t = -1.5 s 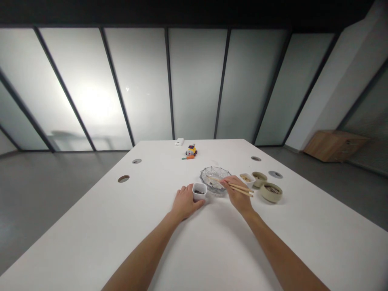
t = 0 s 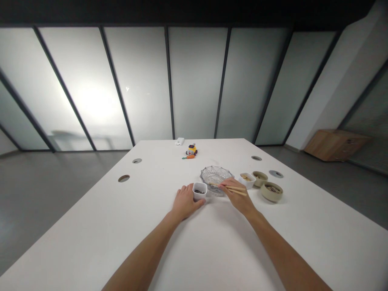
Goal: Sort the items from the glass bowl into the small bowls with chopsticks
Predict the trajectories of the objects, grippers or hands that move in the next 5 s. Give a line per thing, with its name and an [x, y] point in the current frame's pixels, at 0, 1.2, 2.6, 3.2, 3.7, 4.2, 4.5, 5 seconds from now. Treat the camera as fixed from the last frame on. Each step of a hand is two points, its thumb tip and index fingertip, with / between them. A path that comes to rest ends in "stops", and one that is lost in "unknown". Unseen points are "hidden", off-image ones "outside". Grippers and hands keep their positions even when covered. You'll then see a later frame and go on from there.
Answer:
pair of wooden chopsticks: [229, 188] [239, 182] [231, 185] [230, 186] [237, 180] [236, 172] [232, 177] [228, 181]
right hand: [219, 185]/[219, 189] [230, 176]/[227, 180] [222, 182]/[221, 184] [220, 183]/[219, 187] [228, 176]/[226, 180] [229, 167]/[230, 172] [225, 173]/[225, 178] [220, 179]/[220, 183]

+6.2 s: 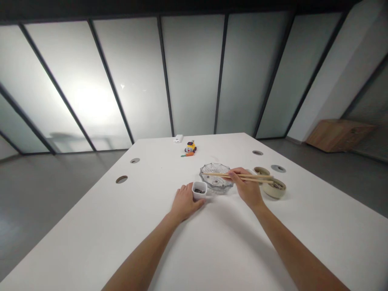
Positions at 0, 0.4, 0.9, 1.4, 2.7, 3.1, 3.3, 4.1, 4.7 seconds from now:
pair of wooden chopsticks: [239, 177] [229, 182] [227, 183] [227, 186] [237, 180] [241, 179] [238, 180] [238, 178] [240, 175]
right hand: [228, 172]/[226, 175] [219, 178]/[218, 180] [217, 179]/[216, 182] [216, 181]/[216, 185] [228, 178]/[228, 181] [232, 175]/[232, 180] [230, 176]/[229, 182] [231, 174]/[230, 179] [232, 171]/[231, 173]

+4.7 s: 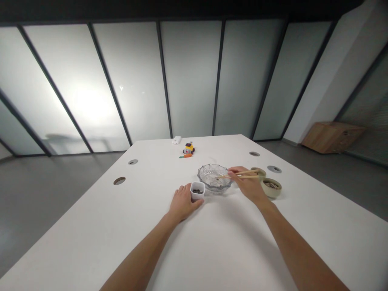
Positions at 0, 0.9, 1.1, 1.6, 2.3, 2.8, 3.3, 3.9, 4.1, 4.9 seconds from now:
pair of wooden chopsticks: [236, 175] [228, 167] [227, 167] [227, 165] [227, 167] [232, 161] [229, 170] [233, 175] [233, 175] [234, 179]
right hand: [229, 171]/[228, 173] [218, 166]/[220, 172] [218, 166]/[219, 172] [219, 163]/[221, 170] [218, 165]/[218, 171] [222, 158]/[223, 165] [220, 167]/[221, 175] [224, 171]/[224, 177] [225, 171]/[225, 177] [225, 175]/[224, 180]

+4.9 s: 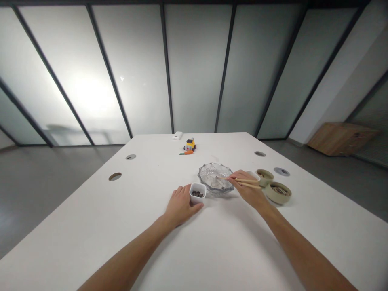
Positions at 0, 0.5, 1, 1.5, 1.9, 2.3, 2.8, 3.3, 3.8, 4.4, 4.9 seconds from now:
pair of wooden chopsticks: [239, 182] [243, 177] [237, 178] [240, 176] [238, 179] [235, 182] [235, 184] [241, 177] [247, 170] [243, 174] [240, 175]
right hand: [229, 178]/[227, 182] [234, 171]/[233, 177] [226, 176]/[230, 185] [229, 173]/[231, 180] [228, 175]/[228, 184] [224, 179]/[223, 184] [223, 181]/[223, 186] [230, 172]/[231, 180] [235, 166]/[237, 176] [232, 169]/[234, 178] [232, 170]/[235, 180]

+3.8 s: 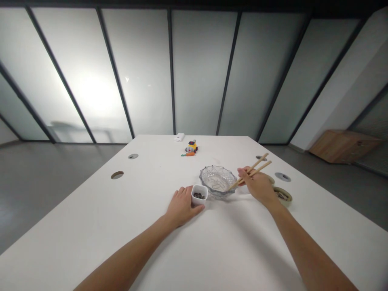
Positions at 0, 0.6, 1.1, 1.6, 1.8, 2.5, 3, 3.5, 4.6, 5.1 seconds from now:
pair of wooden chopsticks: [249, 174] [245, 177] [242, 178] [245, 177] [241, 179] [231, 187] [232, 186] [228, 188] [267, 195] outside
small white square bowl with dark pieces: [199, 196] [199, 196] [199, 196] [199, 196] [199, 196] [199, 196] [199, 196] [199, 196] [200, 197] [256, 211]
left hand: [202, 207]/[196, 195] [201, 207]/[196, 194] [201, 207]/[196, 195] [201, 206]/[196, 195] [201, 206]/[196, 195] [202, 207]/[196, 195] [202, 206]/[196, 195] [202, 206]/[196, 194] [202, 208]/[197, 196] [257, 226]/[244, 206]
right hand: [237, 169]/[238, 179] [234, 171]/[235, 181] [234, 173]/[237, 183] [233, 172]/[234, 183] [232, 173]/[234, 182] [217, 183]/[217, 188] [219, 182]/[218, 186] [218, 186]/[215, 189] [248, 188]/[240, 192] outside/[362, 267]

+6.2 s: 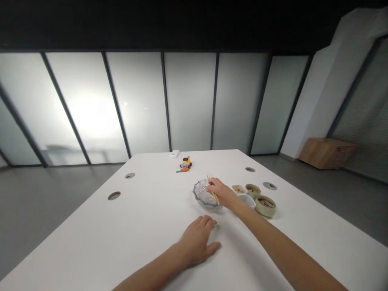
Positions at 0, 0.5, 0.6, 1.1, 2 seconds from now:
left hand: [219, 246]/[218, 226] [198, 233]/[199, 222] [193, 226]/[192, 216] [180, 217]/[182, 207] [186, 231]/[188, 216]
right hand: [209, 191]/[208, 194] [218, 191]/[208, 190] [213, 197]/[204, 195] [184, 247]/[182, 221] [182, 252]/[181, 220]

